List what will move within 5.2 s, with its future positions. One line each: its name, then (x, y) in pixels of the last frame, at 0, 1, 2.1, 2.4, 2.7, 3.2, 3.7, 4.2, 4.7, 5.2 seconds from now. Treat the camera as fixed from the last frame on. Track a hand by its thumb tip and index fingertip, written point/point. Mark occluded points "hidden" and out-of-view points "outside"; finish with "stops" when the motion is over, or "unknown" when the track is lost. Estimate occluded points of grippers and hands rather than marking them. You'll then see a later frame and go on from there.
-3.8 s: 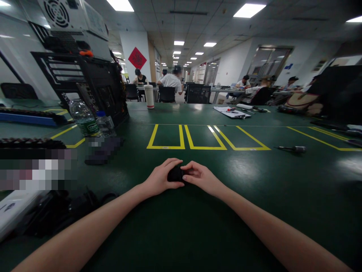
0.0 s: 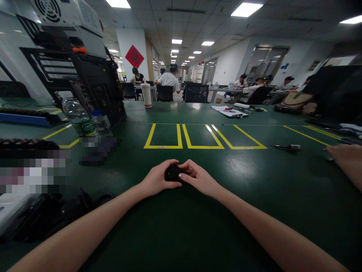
right hand: (182, 176)/(180, 171) (180, 178)/(178, 169) (181, 182)/(179, 174) (181, 177)/(180, 172) (180, 181)/(178, 173) (179, 178)/(179, 171) (180, 178)/(180, 171) (180, 178)/(180, 172) (180, 187)/(181, 173) (180, 182)/(178, 171)

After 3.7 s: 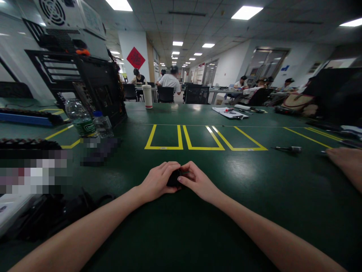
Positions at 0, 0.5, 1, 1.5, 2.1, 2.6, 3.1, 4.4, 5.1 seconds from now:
right hand: (180, 179)/(180, 172) (181, 179)/(180, 173) (181, 188)/(181, 174) (181, 183)/(179, 172) (182, 180)/(180, 169) (180, 180)/(181, 173) (178, 180)/(176, 170) (175, 185)/(178, 176) (179, 183)/(176, 171)

